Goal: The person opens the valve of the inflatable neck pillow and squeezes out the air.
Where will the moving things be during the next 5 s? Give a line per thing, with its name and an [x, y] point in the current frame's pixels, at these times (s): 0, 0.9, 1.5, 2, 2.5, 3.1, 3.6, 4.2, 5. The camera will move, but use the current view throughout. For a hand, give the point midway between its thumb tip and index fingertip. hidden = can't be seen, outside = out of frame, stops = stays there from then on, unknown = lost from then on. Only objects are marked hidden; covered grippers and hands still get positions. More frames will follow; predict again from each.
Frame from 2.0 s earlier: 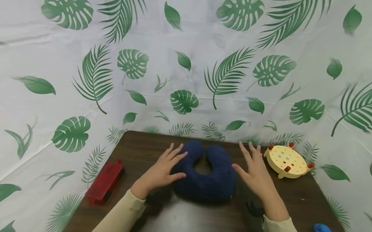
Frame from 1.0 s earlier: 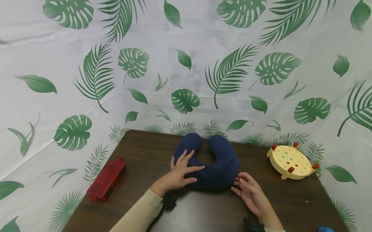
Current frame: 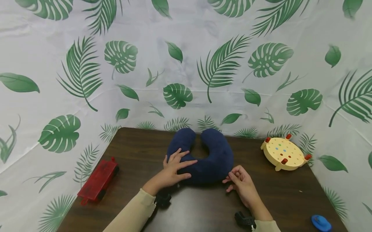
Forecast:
left hand: [195, 168] [189, 166] [188, 164] [189, 162] [190, 162] [189, 162] [191, 164] [194, 173] [195, 167]
right hand: [232, 173] [234, 173] [217, 179] [196, 179] [179, 176] [173, 179] [207, 169] [208, 175] [212, 164]

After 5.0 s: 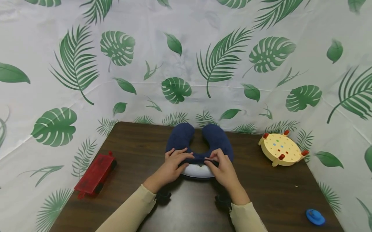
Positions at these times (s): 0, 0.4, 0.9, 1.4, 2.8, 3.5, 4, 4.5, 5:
left hand: [193, 162] [195, 164] [197, 168] [197, 168] [191, 149] stops
right hand: [210, 160] [206, 162] [201, 168] [204, 169] [202, 164] stops

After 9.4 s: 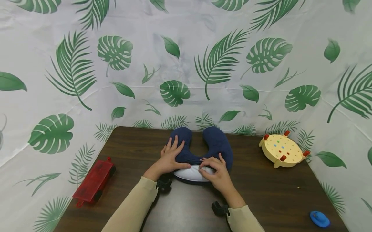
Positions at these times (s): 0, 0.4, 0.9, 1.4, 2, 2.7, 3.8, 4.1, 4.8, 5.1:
left hand: [189, 153] [189, 152] [189, 153] [189, 153] [189, 154] [186, 153] [189, 158] [190, 161] [191, 158] [191, 164]

